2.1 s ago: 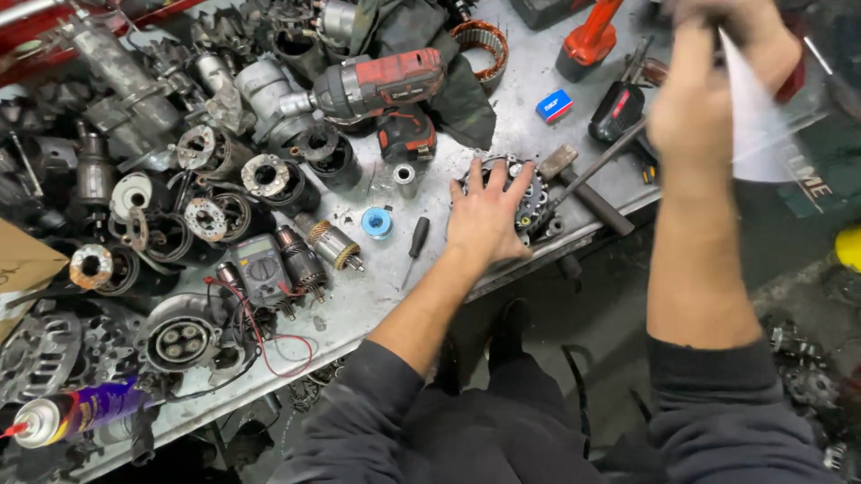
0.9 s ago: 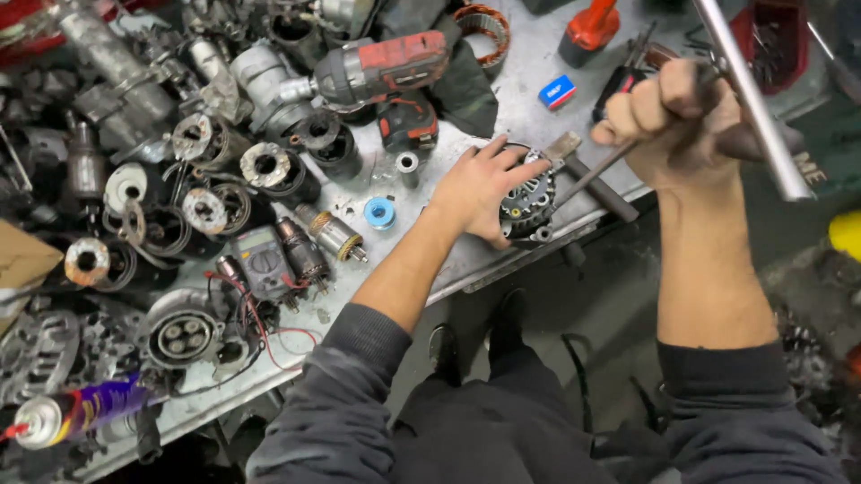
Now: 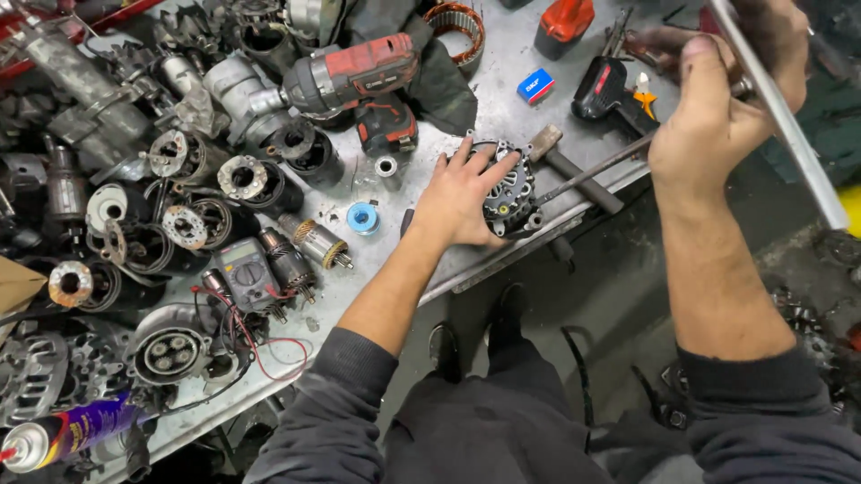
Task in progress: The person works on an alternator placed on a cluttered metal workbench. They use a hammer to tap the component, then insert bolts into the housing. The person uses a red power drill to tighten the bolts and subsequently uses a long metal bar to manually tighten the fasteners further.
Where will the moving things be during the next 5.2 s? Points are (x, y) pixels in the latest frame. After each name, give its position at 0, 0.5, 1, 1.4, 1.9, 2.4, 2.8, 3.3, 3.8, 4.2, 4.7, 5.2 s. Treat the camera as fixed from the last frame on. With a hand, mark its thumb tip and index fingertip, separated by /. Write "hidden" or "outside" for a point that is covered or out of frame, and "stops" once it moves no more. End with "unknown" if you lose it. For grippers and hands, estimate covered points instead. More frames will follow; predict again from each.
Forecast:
long metal T-handle wrench: (635, 148) (605, 120) (613, 91) (601, 58) (619, 49) (631, 61) (642, 103) (612, 101) (589, 126) (567, 131) (591, 156) (560, 163)
left hand: (498, 245)/(514, 154) (479, 253)/(523, 171) (501, 238)/(510, 149) (490, 236)/(509, 148) (504, 198)/(490, 135) (505, 239)/(519, 175) (503, 237)/(528, 178) (487, 242)/(529, 187) (489, 250)/(533, 191) stops
right hand: (703, 32)/(728, 0) (622, 95)/(615, 20) (618, 34)/(691, 63) (674, 45)/(607, 89) (579, 56)/(630, 32) (602, 30)/(600, 16) (685, 85)/(654, 33) (636, 75)/(622, 23) (617, 111)/(639, 60) (687, 143)/(588, 95) (598, 127)/(592, 77) (587, 71)/(587, 130)

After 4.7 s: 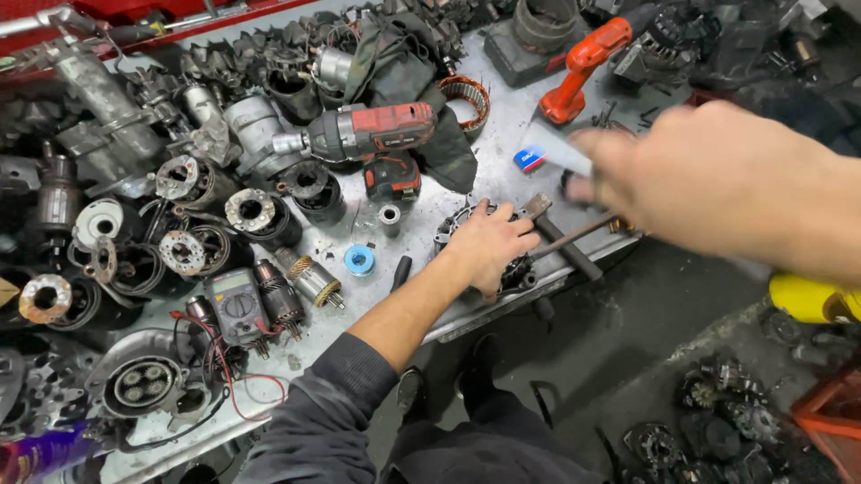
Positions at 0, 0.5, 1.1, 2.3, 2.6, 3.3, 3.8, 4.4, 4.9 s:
long metal T-handle wrench: (599, 223) (570, 227) (600, 222) (622, 209) (640, 194) (649, 245) (646, 274) (575, 238) (567, 238)
left hand: (484, 300)/(527, 247) (481, 299)/(528, 247) (490, 299)/(532, 247) (518, 302)/(531, 228) (519, 297)/(521, 213) (494, 311)/(504, 225) (488, 308)/(453, 222) (487, 312)/(464, 218) (480, 308)/(479, 216)
right hand: (608, 199)/(602, 153) (601, 149)/(597, 200) (634, 166)/(638, 182) (680, 179)/(668, 134) (751, 182)/(674, 97) (743, 172)/(750, 146) (763, 197)/(753, 184) (584, 202)/(606, 178) (651, 259)/(559, 214)

